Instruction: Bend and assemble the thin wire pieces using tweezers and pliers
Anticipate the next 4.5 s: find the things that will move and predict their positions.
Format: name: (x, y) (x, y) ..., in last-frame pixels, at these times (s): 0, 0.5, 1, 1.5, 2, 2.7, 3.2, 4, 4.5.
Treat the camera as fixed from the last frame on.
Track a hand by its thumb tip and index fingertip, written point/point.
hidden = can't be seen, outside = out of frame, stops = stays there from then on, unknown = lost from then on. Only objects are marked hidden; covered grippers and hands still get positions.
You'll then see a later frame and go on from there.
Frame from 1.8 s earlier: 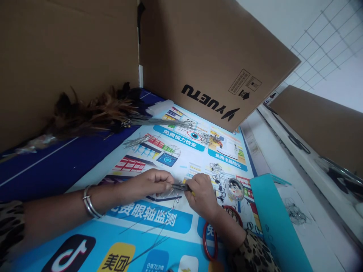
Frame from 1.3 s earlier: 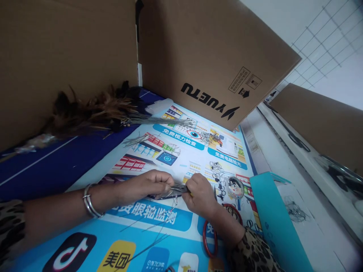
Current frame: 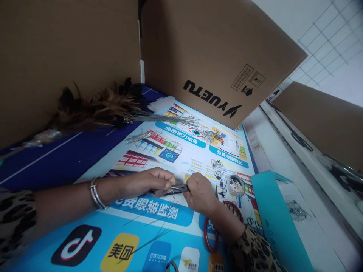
yellow-handled needle-nose pliers: (185, 188) (185, 187) (186, 185) (185, 189) (189, 181) stops
thin bent wire piece: (172, 193) (173, 193) (173, 191) (172, 194) (176, 183) (175, 182) (177, 180) stops
left hand: (172, 186)/(168, 192) (172, 185)/(168, 191) (174, 184)/(167, 189) (172, 187)/(167, 193) (174, 176)/(170, 182) (174, 177)/(170, 182) (176, 175)/(170, 182) (176, 172)/(176, 173) (176, 177)/(178, 176)
right hand: (185, 190)/(187, 189) (185, 189)/(188, 188) (186, 189)/(188, 187) (185, 191)/(187, 190) (191, 184)/(192, 182) (192, 182)/(193, 181) (192, 183)/(194, 182) (190, 183)/(193, 182) (188, 184)/(191, 183)

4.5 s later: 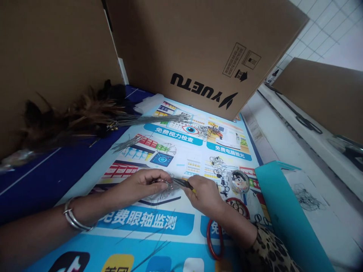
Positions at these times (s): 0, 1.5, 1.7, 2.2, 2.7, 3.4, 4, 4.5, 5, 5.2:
left hand: (168, 184)/(171, 182) (169, 182)/(166, 186) (168, 181)/(165, 184) (167, 182)/(165, 185) (167, 182)/(164, 186) (167, 180)/(161, 186) (168, 182)/(164, 184) (168, 181)/(164, 183) (164, 183)/(163, 185) (164, 183)/(161, 187)

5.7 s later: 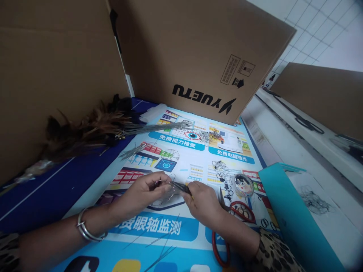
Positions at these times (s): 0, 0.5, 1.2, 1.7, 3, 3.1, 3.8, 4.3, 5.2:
yellow-handled needle-nose pliers: (185, 188) (185, 190) (184, 189) (183, 189) (184, 190) (184, 190) (184, 191) (184, 189) (191, 183)
thin bent wire piece: (171, 190) (170, 190) (169, 187) (169, 189) (170, 190) (170, 190) (169, 191) (170, 190) (167, 183)
left hand: (171, 185)/(170, 188) (170, 184)/(169, 188) (169, 183)/(167, 187) (167, 185)/(166, 190) (169, 185)/(167, 190) (169, 185)/(167, 190) (169, 185)/(167, 191) (171, 185)/(167, 190) (163, 177)/(163, 178)
right hand: (183, 194)/(187, 192) (182, 194)/(188, 194) (184, 193)/(187, 189) (183, 194)/(187, 188) (184, 195)/(188, 191) (184, 195)/(189, 191) (184, 196)/(188, 192) (184, 194)/(189, 190) (187, 189)/(191, 184)

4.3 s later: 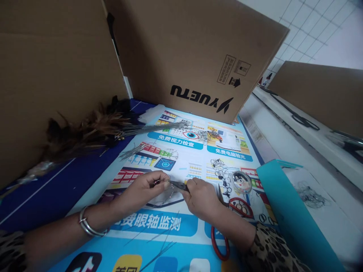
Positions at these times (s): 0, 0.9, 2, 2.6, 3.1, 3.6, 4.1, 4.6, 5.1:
yellow-handled needle-nose pliers: (183, 187) (189, 180) (190, 185) (188, 186) (186, 180) (182, 179) (183, 178) (179, 183) (177, 185)
thin bent wire piece: (169, 187) (166, 181) (158, 172) (163, 181) (161, 180) (164, 180) (156, 188) (150, 193) (151, 194)
left hand: (169, 183)/(166, 188) (162, 175)/(162, 177) (157, 167)/(156, 175) (161, 177)/(159, 183) (160, 173)/(156, 182) (163, 179)/(162, 181) (159, 182)/(158, 189) (156, 184)/(153, 192) (157, 183)/(150, 191)
right hand: (183, 191)/(188, 188) (186, 186)/(190, 181) (191, 189)/(197, 185) (186, 190)/(196, 189) (185, 186)/(194, 186) (181, 185)/(190, 185) (180, 182)/(188, 184) (173, 189)/(178, 192) (171, 190)/(178, 193)

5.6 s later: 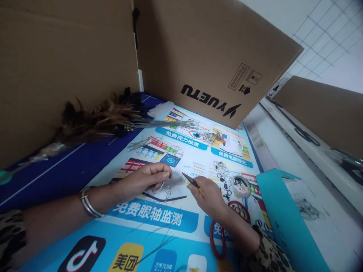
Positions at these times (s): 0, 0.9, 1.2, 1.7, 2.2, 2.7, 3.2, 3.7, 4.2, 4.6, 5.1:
yellow-handled needle-nose pliers: (193, 182) (187, 188) (186, 187) (185, 186) stops
thin bent wire piece: (168, 184) (170, 186) (170, 187) (170, 186) (170, 187) (171, 185) (172, 184) (171, 184) (177, 187) stops
left hand: (168, 174)/(169, 178) (171, 177)/(167, 181) (172, 178)/(168, 182) (172, 179)/(169, 183) (172, 177)/(171, 182) (172, 175)/(171, 181) (174, 174)/(171, 181) (174, 172)/(171, 180) (175, 183)/(175, 182) (173, 184)/(171, 186) (172, 185)/(169, 189)
right hand: (189, 185)/(192, 186) (185, 193)/(190, 193) (183, 192)/(189, 193) (182, 190)/(188, 192) (185, 188)/(189, 188) stops

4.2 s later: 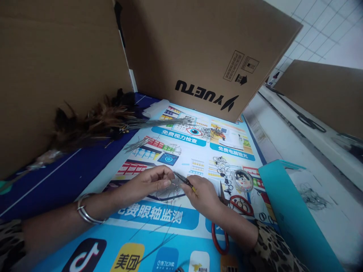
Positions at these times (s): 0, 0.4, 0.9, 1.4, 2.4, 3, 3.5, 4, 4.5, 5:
yellow-handled needle-nose pliers: (186, 181) (187, 181) (186, 181) (190, 177) (186, 188) (184, 190) (183, 190) (183, 190) (184, 188) (185, 186)
thin bent wire piece: (173, 185) (174, 186) (173, 187) (174, 187) (171, 190) (169, 192) (168, 191) (169, 192) (171, 189) (170, 187)
left hand: (170, 181)/(172, 180) (170, 183)/(168, 184) (169, 184)/(167, 187) (168, 182)/(166, 186) (169, 186)/(166, 191) (168, 186)/(164, 191) (165, 187)/(162, 191) (165, 187)/(162, 190) (169, 186)/(166, 189) (166, 183)/(163, 187)
right hand: (182, 185)/(187, 187) (183, 185)/(188, 188) (183, 186)/(187, 188) (187, 181)/(190, 181) (184, 192)/(188, 189) (182, 194)/(187, 191) (181, 194)/(188, 192) (181, 194)/(189, 193) (181, 193)/(188, 192) (183, 191)/(189, 189)

